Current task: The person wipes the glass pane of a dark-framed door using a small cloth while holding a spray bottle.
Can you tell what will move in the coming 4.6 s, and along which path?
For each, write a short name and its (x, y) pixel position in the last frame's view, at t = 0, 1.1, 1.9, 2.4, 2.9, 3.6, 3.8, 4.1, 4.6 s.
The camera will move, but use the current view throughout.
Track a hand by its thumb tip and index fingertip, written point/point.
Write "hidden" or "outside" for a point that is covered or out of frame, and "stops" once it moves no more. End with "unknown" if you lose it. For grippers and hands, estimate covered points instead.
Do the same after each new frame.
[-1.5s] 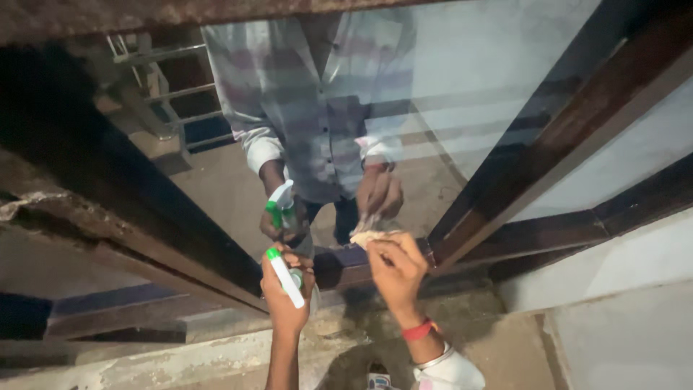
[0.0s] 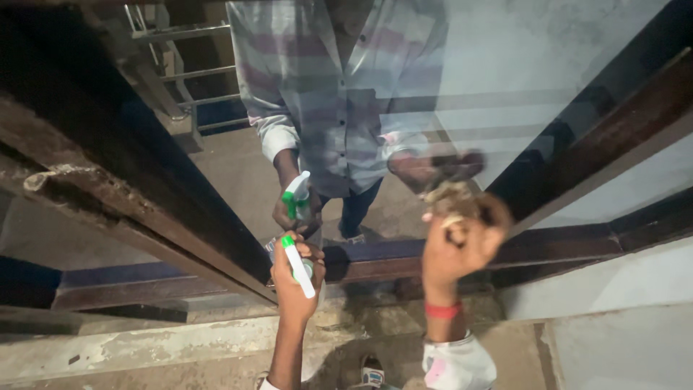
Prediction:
small beige cloth: (455, 217) (414, 208) (413, 220) (383, 242) (428, 256) (431, 254) (413, 255) (387, 259) (368, 257)
right hand: (436, 210)/(450, 204) (398, 221)/(403, 218) (416, 231)/(417, 230) (385, 252)/(388, 248) (423, 264)/(428, 256) (424, 260)/(432, 253) (404, 265)/(410, 256) (387, 267)/(393, 257) (368, 270)/(370, 257)

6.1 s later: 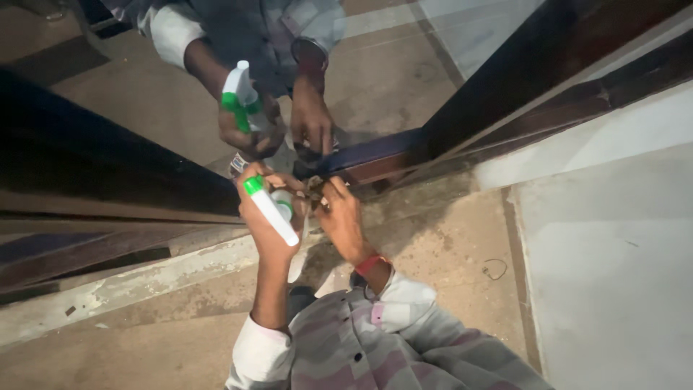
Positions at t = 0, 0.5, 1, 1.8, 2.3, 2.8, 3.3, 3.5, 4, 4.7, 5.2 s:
white and green spray bottle: (279, 209) (300, 203) (263, 211) (221, 216) (266, 201) (245, 214) (229, 224) (232, 221) stops
small beige cloth: (316, 193) (385, 165) (378, 170) (357, 177) (364, 171) (343, 187) (353, 187) (317, 200) (363, 180) (380, 178) (369, 179)
left hand: (297, 194)/(267, 168) (316, 188)/(293, 159) (283, 198)/(256, 168) (241, 198)/(210, 167) (278, 181)/(252, 148) (260, 196)/(233, 167) (244, 208)/(212, 177) (246, 204)/(217, 173) stops
right hand: (322, 202)/(320, 188) (381, 171)/(384, 163) (374, 177)/(376, 170) (364, 192)/(357, 171) (356, 186)/(357, 159) (342, 192)/(344, 181) (350, 192)/(350, 183) (317, 205)/(315, 192) (358, 186)/(360, 177) (374, 185)/(378, 175) (364, 186)/(367, 175)

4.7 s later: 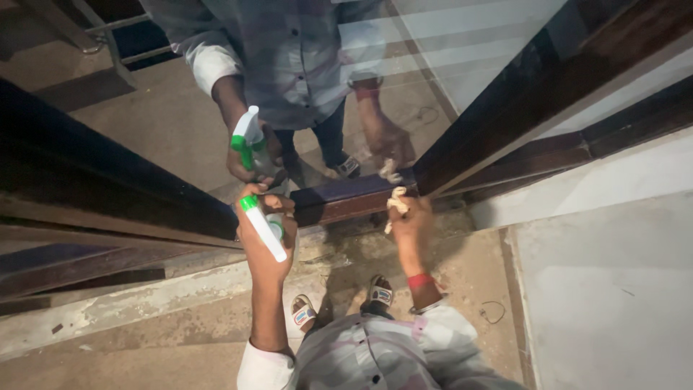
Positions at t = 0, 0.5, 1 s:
small beige cloth: (396, 203) (385, 203) (339, 217)
right hand: (390, 209)/(394, 200) (380, 209)/(384, 199) (343, 221)/(343, 210)

